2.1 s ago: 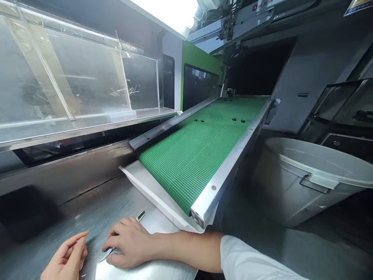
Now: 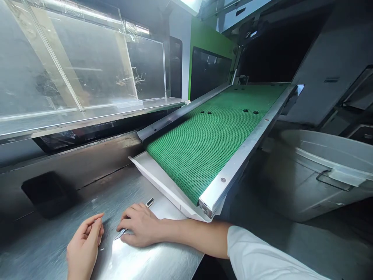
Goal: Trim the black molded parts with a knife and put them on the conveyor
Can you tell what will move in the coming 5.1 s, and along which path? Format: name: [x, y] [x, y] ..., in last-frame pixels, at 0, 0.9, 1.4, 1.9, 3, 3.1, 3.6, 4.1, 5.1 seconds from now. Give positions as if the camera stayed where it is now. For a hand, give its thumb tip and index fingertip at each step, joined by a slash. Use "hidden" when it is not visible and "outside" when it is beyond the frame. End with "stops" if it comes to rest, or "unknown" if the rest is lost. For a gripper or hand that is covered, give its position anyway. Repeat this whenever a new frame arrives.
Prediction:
left hand: [103, 217]/[103, 216] [104, 217]/[103, 216] [104, 217]/[103, 216] [104, 217]/[103, 216] [103, 217]/[103, 215] [104, 216]/[103, 215] [100, 215]/[103, 215] [99, 219]/[104, 214] [96, 222]/[104, 215]
right hand: [118, 241]/[118, 231] [118, 241]/[118, 231] [118, 241]/[118, 231] [119, 241]/[118, 231] [119, 239]/[118, 231] [119, 239]/[118, 231] [123, 232]/[117, 232] [118, 237]/[115, 233] [118, 239]/[118, 231]

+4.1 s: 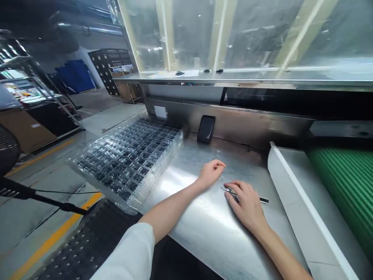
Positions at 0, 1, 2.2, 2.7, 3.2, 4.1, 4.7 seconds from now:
right hand: [228, 192]/[225, 187] [227, 193]/[225, 187] [227, 198]/[227, 190] outside unknown

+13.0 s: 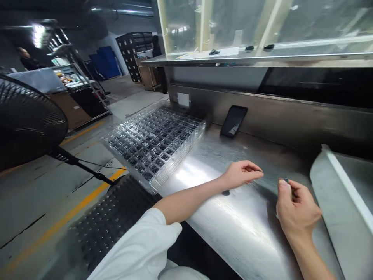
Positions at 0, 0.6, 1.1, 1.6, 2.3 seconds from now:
utility knife: hidden [286, 194] [288, 195] [291, 197] [279, 196]
left hand: [270, 177]/[260, 173] [277, 181]/[266, 179] [276, 182]/[266, 180] [273, 186]/[283, 182] [276, 178]/[272, 171]

